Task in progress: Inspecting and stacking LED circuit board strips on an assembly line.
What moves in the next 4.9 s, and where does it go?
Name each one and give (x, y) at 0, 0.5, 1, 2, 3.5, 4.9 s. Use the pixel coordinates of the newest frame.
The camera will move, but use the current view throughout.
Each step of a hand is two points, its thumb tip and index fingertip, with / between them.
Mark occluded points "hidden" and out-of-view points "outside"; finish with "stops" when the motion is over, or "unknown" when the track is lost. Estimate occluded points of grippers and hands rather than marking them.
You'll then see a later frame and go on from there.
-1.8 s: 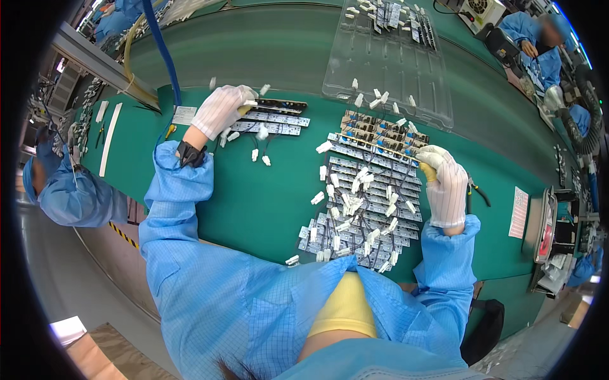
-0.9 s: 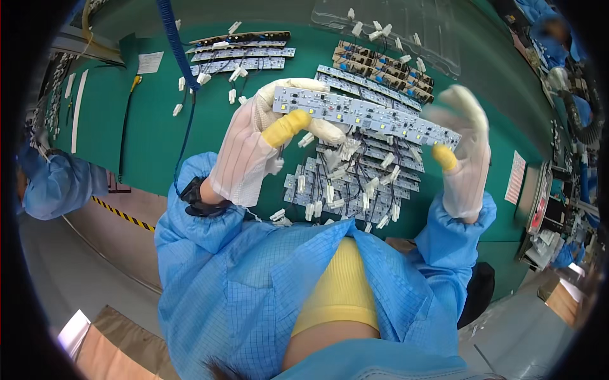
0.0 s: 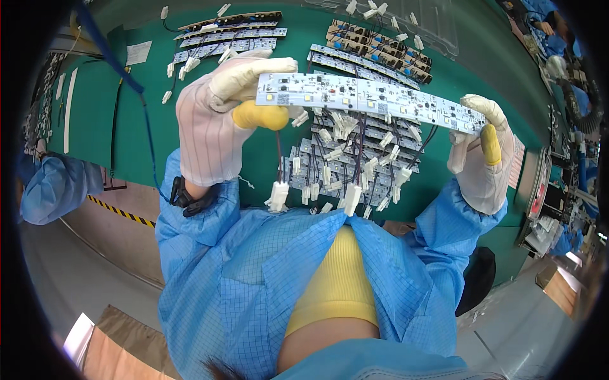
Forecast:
white LED circuit strip with wires: (373, 97) (370, 95) (373, 87) (368, 83) (361, 77) outside
left hand: (281, 102)/(278, 63) (254, 86)/(254, 48) (243, 70)/(248, 42) (273, 67)/(265, 32) (279, 89)/(285, 43) outside
right hand: (491, 130)/(466, 90) (477, 134)/(459, 96) (477, 133)/(452, 91) (476, 135)/(455, 90) (471, 99)/(434, 64) (454, 105)/(429, 66)

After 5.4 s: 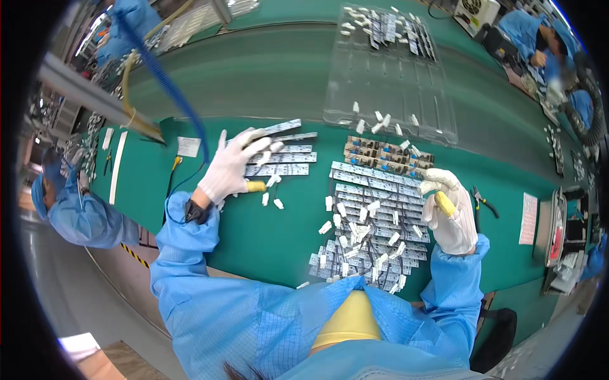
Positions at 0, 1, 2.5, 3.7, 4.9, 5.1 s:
small stack of LED circuit strips: (280, 157) (190, 80) stops
white LED circuit strip with wires: (386, 162) (395, 168) (370, 225) (364, 224) (377, 196) (377, 196)
left hand: (257, 176)/(264, 136) (292, 181)/(302, 164) (319, 243)/(312, 208) (308, 235)/(300, 202) (340, 207)/(337, 179) (343, 205)/(336, 177)
right hand: (448, 195)/(429, 171) (443, 179)/(447, 177) (450, 223)/(438, 198) (453, 243)/(443, 197) (435, 202)/(434, 190) (435, 207)/(437, 192)

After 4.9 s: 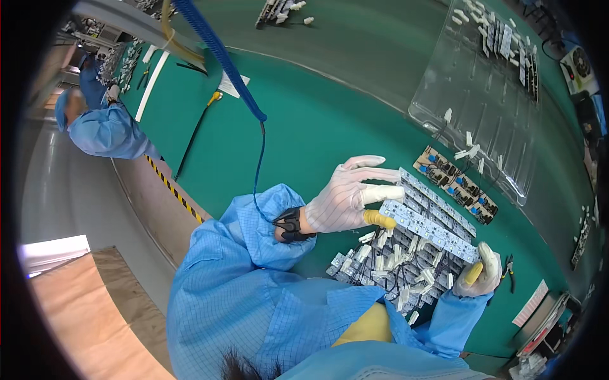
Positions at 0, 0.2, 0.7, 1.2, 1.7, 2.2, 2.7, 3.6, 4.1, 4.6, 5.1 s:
white LED circuit strip with wires: (430, 231) (429, 235) (434, 230) (433, 243) (430, 304) (410, 301) (405, 311) (420, 297) (417, 305) (411, 294) (405, 300)
left hand: (390, 228)/(400, 193) (394, 226)/(400, 192) (398, 219)/(405, 183) (394, 226)/(402, 191) (378, 277)/(389, 239) (357, 279)/(368, 228) (351, 292)/(365, 241) (336, 213)/(343, 179) (339, 242)/(341, 183) (360, 249)/(365, 202) (349, 250)/(363, 214)
right hand: (476, 259)/(481, 246) (474, 266)/(483, 251) (480, 255)/(488, 242) (480, 275)/(503, 252) (494, 334)/(506, 281) (483, 318)/(488, 282) (483, 320)/(491, 290) (459, 336)/(469, 297) (470, 329)/(476, 288) (479, 310)/(484, 277) (482, 313)/(481, 275)

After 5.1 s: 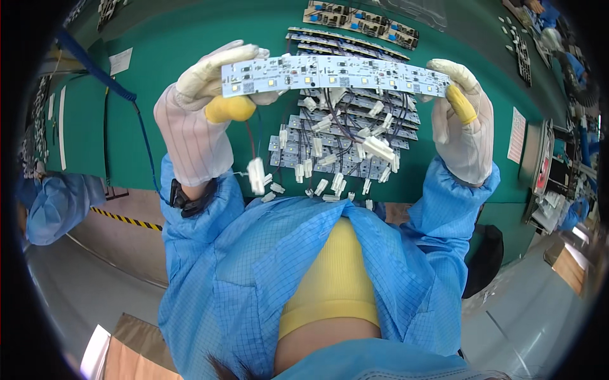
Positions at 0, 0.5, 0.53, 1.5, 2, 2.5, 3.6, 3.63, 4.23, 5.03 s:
white LED circuit strip with wires: (337, 73) (338, 67) (339, 68) (335, 74) (332, 71) (196, 38) (185, 38) stops
white LED circuit strip with wires: (361, 27) (361, 27) (361, 27) (361, 27) (361, 27) (355, 32) (354, 88) (354, 83) (358, 80) (335, 79)
white LED circuit strip with wires: (363, 17) (363, 17) (363, 17) (363, 17) (363, 17) (359, 22) (366, 31) stops
left hand: (244, 77)/(246, 43) (245, 67)/(239, 37) (243, 70)/(240, 39) (249, 93)/(257, 52) (219, 63)/(241, 53) (149, 42)/(151, 35) (221, 69)/(255, 20) (254, 99)/(265, 29) (291, 116)/(280, 62) (240, 86)/(229, 45)
right hand: (465, 92)/(432, 66) (460, 99)/(438, 64) (457, 97)/(436, 64) (468, 91)/(427, 57) (429, 85)/(413, 95) (405, 40)/(412, 26) (469, 77)/(471, 67) (465, 81)/(467, 69) (489, 117)/(450, 67) (461, 106)/(444, 72)

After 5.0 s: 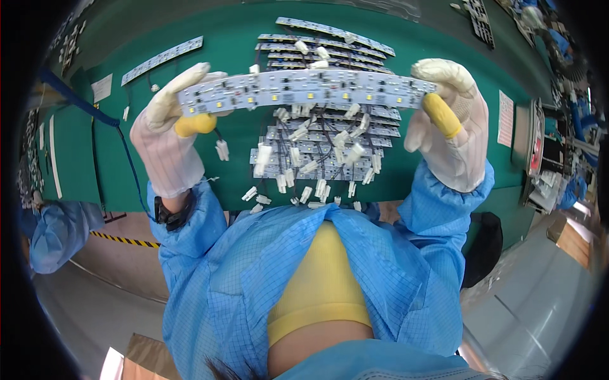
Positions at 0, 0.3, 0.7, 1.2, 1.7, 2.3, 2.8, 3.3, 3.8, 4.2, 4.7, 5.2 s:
white LED circuit strip with wires: (306, 87) (313, 83) (282, 86) (301, 64) (298, 67) (262, 76) (287, 90) (328, 88) (325, 90) (450, 44) (468, 46) (461, 44)
bunch of LED circuit strips: (479, 21) (479, 21) (479, 21) (469, 11) outside (334, 19) (342, 21) stops
left hand: (212, 107)/(200, 64) (197, 90)/(195, 58) (160, 83)/(186, 62) (213, 59)/(228, 54) (208, 61)/(219, 47) (153, 101)/(171, 76) (188, 98)/(192, 78) (255, 123)/(237, 75) (275, 130)/(259, 75) (253, 47)/(177, 2) (242, 29)/(204, 3) (243, 31)/(211, 6)
right hand: (440, 103)/(420, 67) (441, 107)/(412, 69) (438, 68)/(410, 43) (455, 25)/(473, 11) (448, 6)/outside (374, 46)/(354, 15) (406, 31)/(390, 2) (441, 88)/(427, 61) (438, 84)/(422, 62) (449, 69)/(440, 49) (448, 70)/(437, 49) (448, 65)/(438, 60)

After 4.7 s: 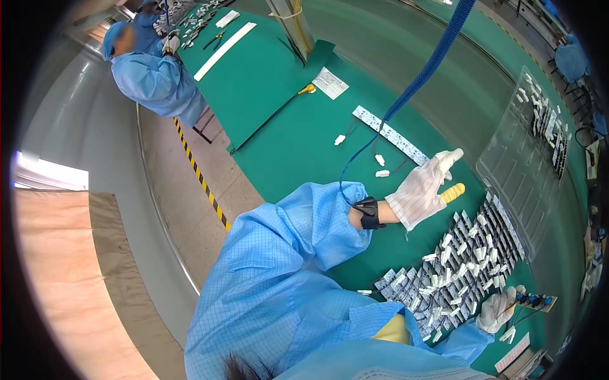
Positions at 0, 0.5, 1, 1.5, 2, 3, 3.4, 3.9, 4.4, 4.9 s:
left hand: (455, 193)/(458, 150) (455, 194)/(458, 156) (455, 193)/(459, 159) (454, 193)/(459, 162) (453, 192)/(460, 162) (378, 98)/(402, 82) (359, 83)/(385, 80) (368, 97)/(379, 94) (378, 120)/(383, 134) (406, 225)/(397, 233)

